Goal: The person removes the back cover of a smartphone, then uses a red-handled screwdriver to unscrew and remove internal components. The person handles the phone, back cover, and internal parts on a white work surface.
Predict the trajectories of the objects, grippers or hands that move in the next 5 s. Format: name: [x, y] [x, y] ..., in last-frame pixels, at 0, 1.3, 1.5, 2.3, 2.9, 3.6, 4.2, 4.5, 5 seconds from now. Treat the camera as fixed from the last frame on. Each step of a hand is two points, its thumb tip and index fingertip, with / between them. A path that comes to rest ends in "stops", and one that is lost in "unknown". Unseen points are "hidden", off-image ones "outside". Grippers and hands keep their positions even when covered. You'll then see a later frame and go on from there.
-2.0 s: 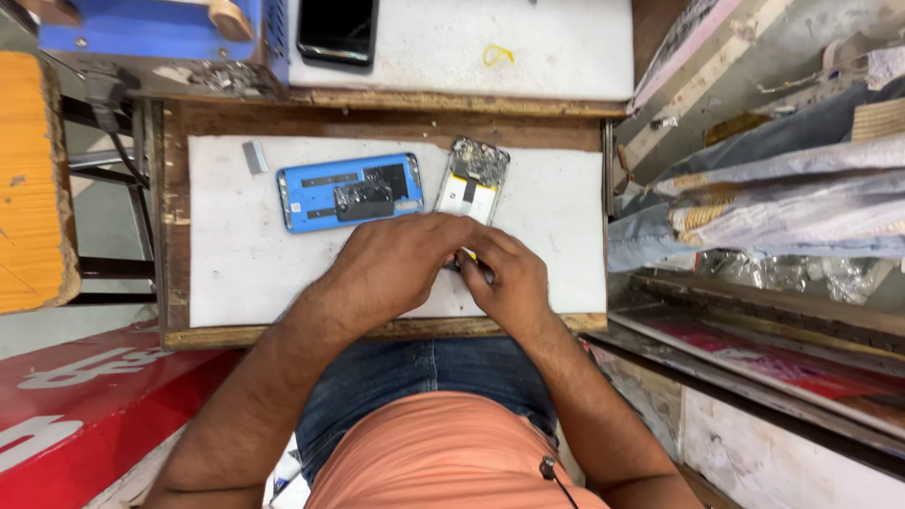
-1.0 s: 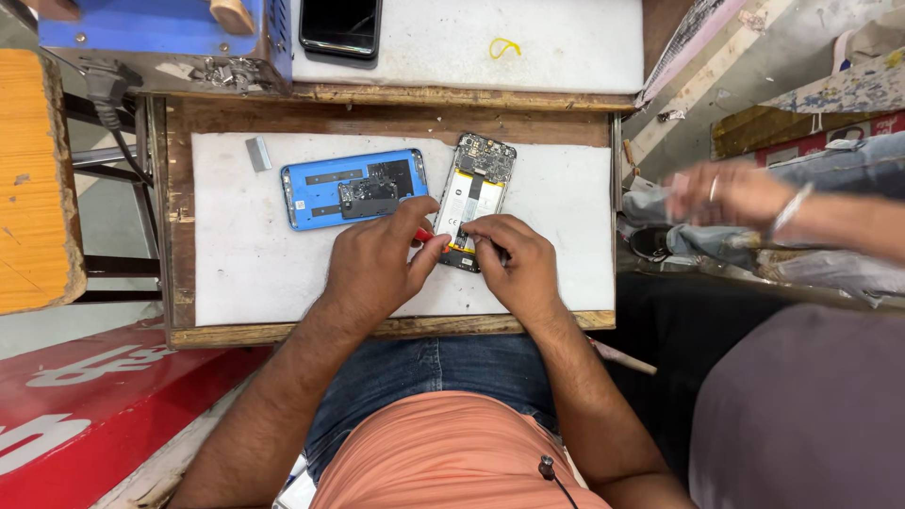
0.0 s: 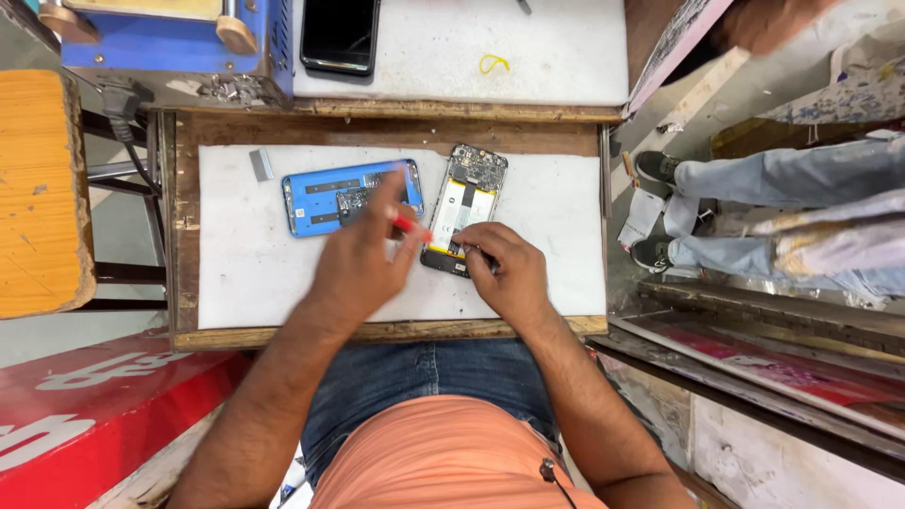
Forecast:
red-handled screwdriver: [407, 226] [439, 247] [434, 247] hidden hidden hidden [381, 214] [290, 183] [260, 161]
left hand: [421, 234]/[397, 167] [454, 260]/[443, 213] [450, 256]/[439, 217] [471, 274]/[492, 245] [457, 263]/[485, 251] [453, 268]/[487, 247] [397, 222]/[351, 152] [314, 182]/[265, 142] [271, 163]/[273, 160]
right hand: [473, 248]/[460, 237] [486, 235]/[478, 224] [484, 236]/[477, 226] [482, 270]/[476, 247] [479, 266]/[475, 248] [474, 266]/[472, 247] [474, 266]/[467, 250] [483, 261]/[473, 248] [492, 257]/[482, 247]

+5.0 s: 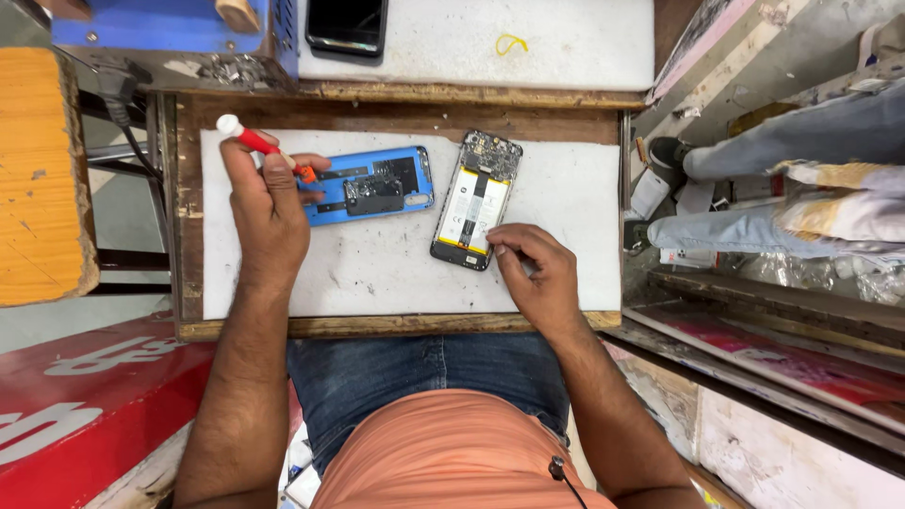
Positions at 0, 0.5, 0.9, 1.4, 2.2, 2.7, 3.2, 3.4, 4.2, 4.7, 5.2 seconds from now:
red-handled screwdriver: [264, 147] [439, 249] hidden hidden hidden hidden hidden hidden [454, 249] [342, 218] [286, 210]
left hand: [276, 149]/[277, 146] [452, 259]/[443, 212] [457, 276]/[484, 256] [464, 267]/[470, 255] [473, 275]/[494, 240] [461, 271]/[487, 244] [471, 262]/[478, 233] [476, 264]/[476, 244] [472, 252]/[459, 224] [372, 212]/[328, 185] [306, 202]/[258, 183]
right hand: [502, 249]/[491, 238] [497, 247]/[486, 236] [492, 247]/[483, 234] [492, 251]/[482, 234] [489, 251]/[481, 233] [486, 254]/[479, 236] [489, 254]/[479, 236] [485, 257]/[481, 236] [467, 273]/[467, 245] [412, 231]/[417, 222] [384, 222]/[370, 208]

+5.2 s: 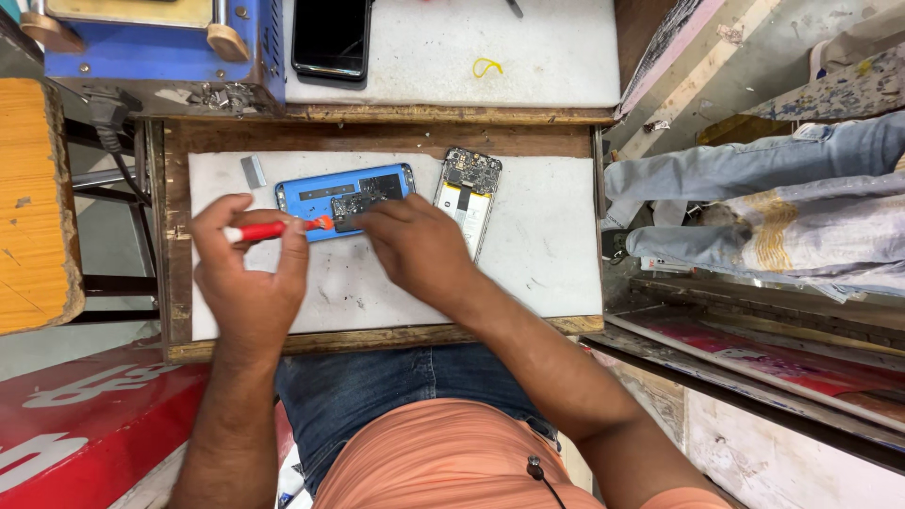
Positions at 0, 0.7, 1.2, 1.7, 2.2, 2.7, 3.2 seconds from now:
red-handled screwdriver: [274, 229] [416, 251] [445, 265] [468, 276] [491, 288] [483, 277] hidden
left hand: [294, 220]/[246, 203] [429, 260]/[408, 216] [457, 277]/[453, 232] [474, 289]/[499, 273] [490, 302]/[505, 289] [482, 294]/[501, 279] [476, 285]/[499, 264]
right hand: [372, 237]/[357, 225] [497, 274]/[474, 250] [493, 271]/[469, 250] [488, 275]/[469, 249] [481, 281]/[469, 250] [488, 275]/[472, 248] [493, 273]/[474, 246]

